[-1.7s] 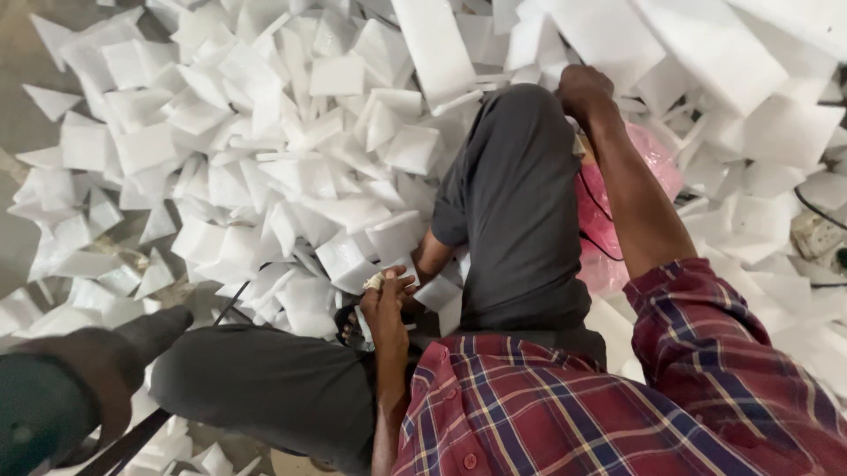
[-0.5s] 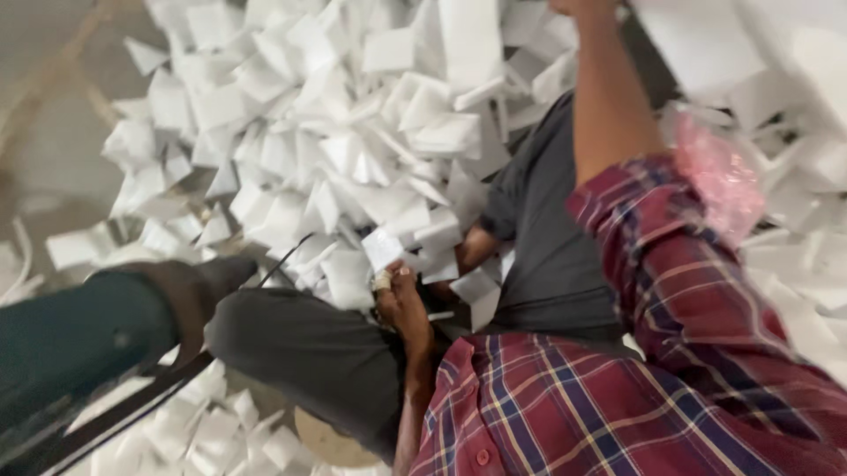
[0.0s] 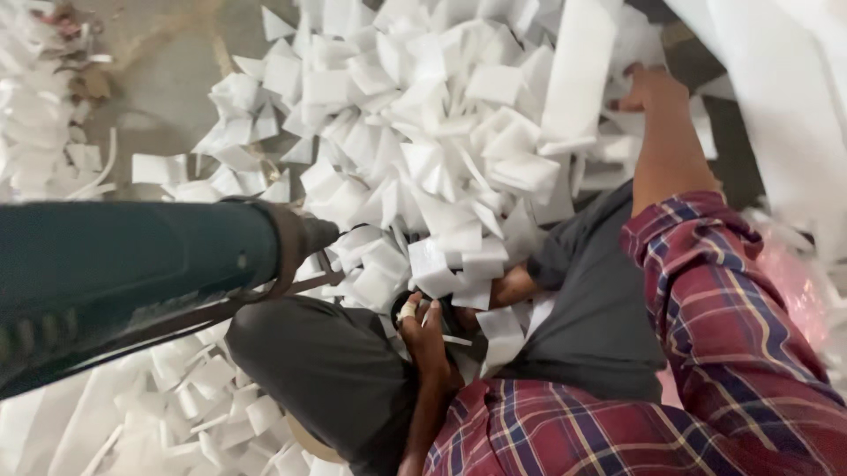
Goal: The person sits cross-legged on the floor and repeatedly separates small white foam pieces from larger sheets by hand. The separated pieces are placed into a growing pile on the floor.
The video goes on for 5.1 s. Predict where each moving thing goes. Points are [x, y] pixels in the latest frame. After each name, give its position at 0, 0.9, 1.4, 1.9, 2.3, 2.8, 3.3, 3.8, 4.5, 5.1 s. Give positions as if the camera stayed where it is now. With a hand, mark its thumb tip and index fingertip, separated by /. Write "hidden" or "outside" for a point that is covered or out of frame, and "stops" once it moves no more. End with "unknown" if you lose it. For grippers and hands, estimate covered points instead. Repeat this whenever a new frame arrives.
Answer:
white foam corner piece: hidden [489, 141] [487, 257] [457, 246] [402, 259] [445, 316] [453, 291] [430, 290] [384, 330] [381, 329]
L-shaped white foam piece: hidden hidden [398, 372] [360, 402] [272, 433] stops
left hand: [434, 300]/[421, 291] [425, 254]/[398, 245] [429, 286]/[425, 265] [400, 268]/[403, 258] [386, 285]/[382, 261] [418, 291]/[423, 279] [427, 257]/[394, 231] [405, 303]/[387, 262] [366, 348]/[351, 304] [369, 352]/[342, 314]
right hand: [602, 111]/[628, 58] [488, 156]/[486, 128] [492, 274]/[490, 240] [461, 257]/[459, 225] [418, 272]/[402, 254] [440, 312]/[434, 283] [465, 296]/[474, 264] [443, 315]/[443, 259] [393, 343]/[383, 286] [388, 344]/[387, 287]

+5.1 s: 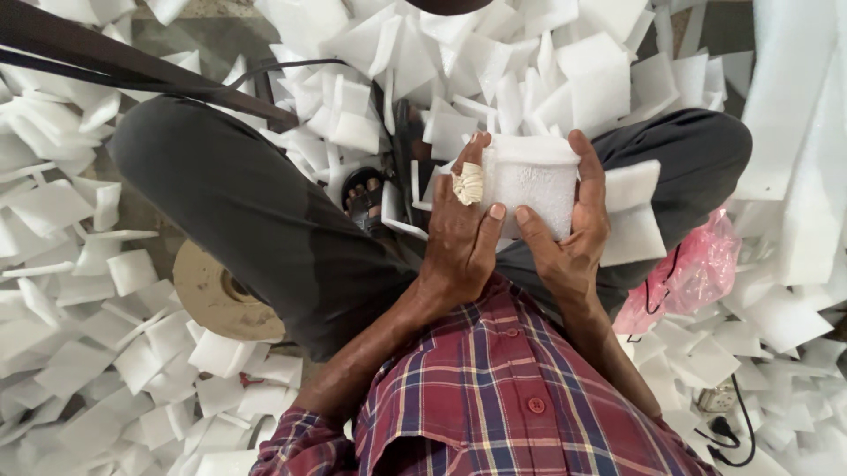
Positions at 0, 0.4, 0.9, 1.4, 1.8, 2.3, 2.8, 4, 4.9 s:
white foam corner piece: [532, 185] [515, 184] [505, 171] [515, 105] [521, 54] [513, 166] [516, 177] [519, 185] [523, 195]
left hand: [493, 208]/[481, 147] [467, 213]/[458, 147] [398, 203]/[446, 123] [379, 123]/[454, 71] [430, 47]/[467, 53] [464, 180]/[461, 120] [438, 184]/[466, 119] [484, 192]/[478, 135] [483, 204]/[478, 144]
right hand: [522, 208]/[578, 137] [510, 205]/[553, 131] [502, 189]/[546, 110] [511, 125]/[551, 43] [506, 55]/outside [498, 181]/[538, 118] [507, 189]/[543, 127] [524, 229]/[564, 157] [517, 203]/[550, 157]

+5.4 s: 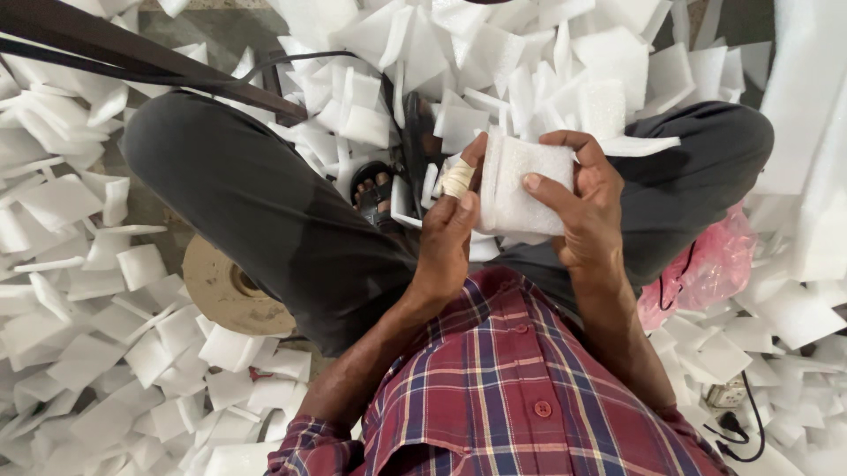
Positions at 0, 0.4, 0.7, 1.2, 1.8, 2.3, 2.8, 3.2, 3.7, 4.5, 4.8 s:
white foam corner piece: [527, 185] [513, 128] [509, 47] [512, 152] [522, 188] [500, 178] [494, 44] [489, 24] [482, 85] [484, 187] [480, 191]
left hand: [471, 191]/[478, 141] [399, 146]/[439, 79] [488, 90]/[441, 20] [515, 199]/[470, 121] [520, 229]/[493, 156] [496, 211]/[464, 145] [454, 109]/[431, 82] [457, 95]/[439, 74] [444, 162]/[433, 149] [442, 227]/[434, 202] [457, 219]/[443, 181]
right hand: [526, 178]/[543, 140] [520, 119]/[530, 75] [509, 17]/outside [507, 145]/[526, 105] [519, 180]/[532, 145] [517, 179]/[518, 133] [515, 90]/[494, 81] [517, 86]/[495, 73] [506, 149]/[497, 140] [525, 238]/[517, 233] [531, 241]/[519, 231]

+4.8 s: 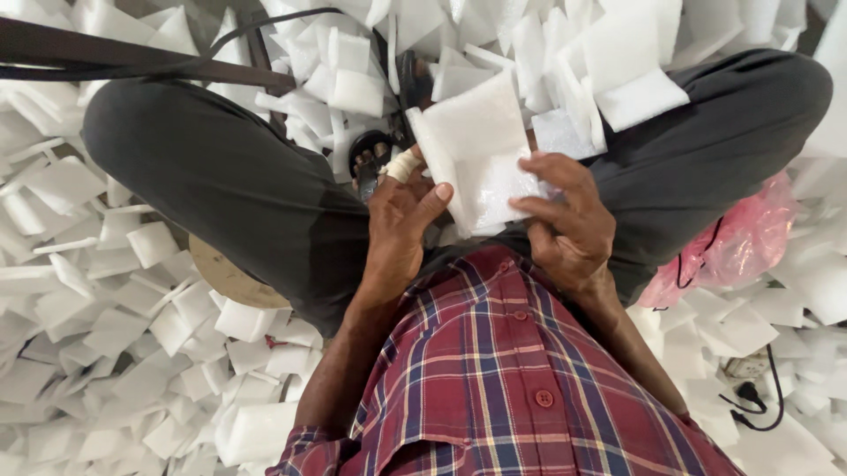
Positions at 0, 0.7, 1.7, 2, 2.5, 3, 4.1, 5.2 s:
white foam corner piece: [476, 153] [515, 166] [505, 79] [523, 136] [516, 125] [510, 165] [519, 65] [511, 184]
left hand: [451, 186]/[437, 143] [482, 223]/[458, 183] [459, 131]/[414, 75] [472, 176]/[456, 133] [498, 202]/[488, 174] [475, 178]/[463, 127] [455, 14]/outside [471, 146]/[478, 128]
right hand: [533, 209]/[519, 198] [545, 180]/[559, 123] [533, 84]/[549, 15] [547, 144]/[565, 87] [533, 155]/[571, 87] [519, 155]/[532, 118] outside [556, 133]/[553, 111]

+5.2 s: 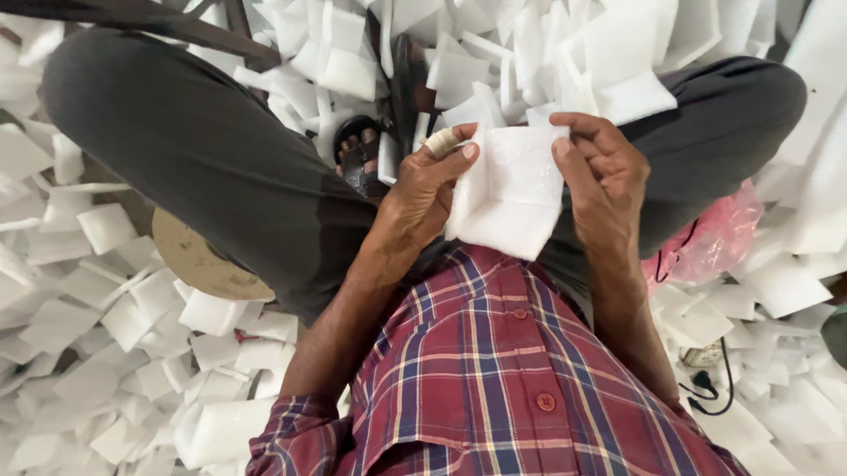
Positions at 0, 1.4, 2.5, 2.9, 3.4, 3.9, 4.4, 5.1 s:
white foam corner piece: [510, 189] [618, 52] hidden hidden hidden hidden hidden hidden
white foam corner piece: hidden hidden [526, 76] [538, 84] [651, 81] [646, 77] [647, 79] [580, 105]
left hand: [471, 148]/[476, 131] [457, 117]/[440, 102] [456, 108]/[453, 79] [445, 100]/[438, 67] [483, 115]/[475, 129] [548, 30]/outside [523, 90]/[515, 64] [487, 162]/[456, 123]
right hand: [559, 141]/[557, 119] [627, 65]/outside [550, 102]/[559, 78] [571, 77]/[566, 32] [663, 109]/[714, 40] [670, 101]/[692, 39] [675, 94]/[692, 31] [599, 115]/[622, 55]

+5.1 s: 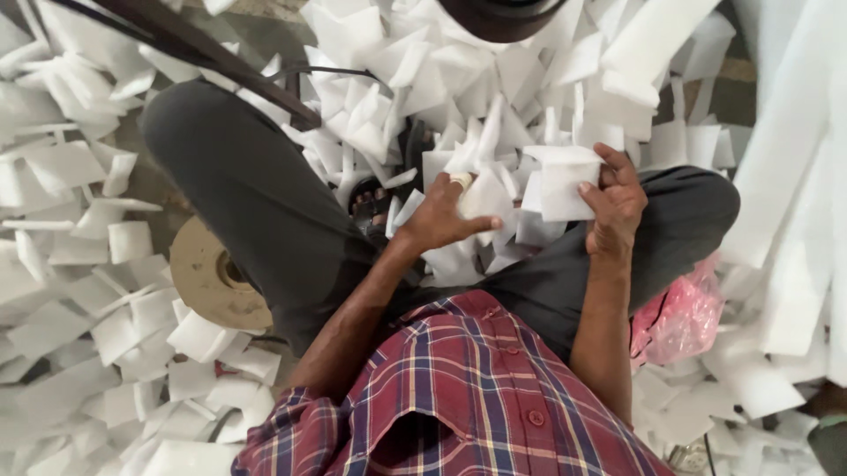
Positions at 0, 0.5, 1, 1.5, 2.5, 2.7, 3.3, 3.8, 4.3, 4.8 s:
white foam corner piece: [566, 181] [561, 193] [532, 202] [540, 203] [528, 197] [527, 198] [513, 187] [541, 86] [527, 117] [529, 157]
left hand: [489, 220]/[466, 188] [459, 191]/[457, 166] [491, 202]/[496, 171] [496, 223]/[494, 170] [497, 212]/[492, 152] [498, 211]/[489, 149] [420, 179]/[479, 140] [411, 99]/[484, 54] [471, 138]/[476, 71] [501, 172]/[493, 109]
right hand: [582, 190]/[598, 148] [572, 194]/[591, 157] [543, 207]/[570, 173] [548, 212]/[582, 167] [533, 206]/[569, 163] [530, 204]/[564, 161] [520, 184]/[542, 149] [550, 84]/[569, 40] [526, 117]/[554, 73] [525, 160]/[546, 127]

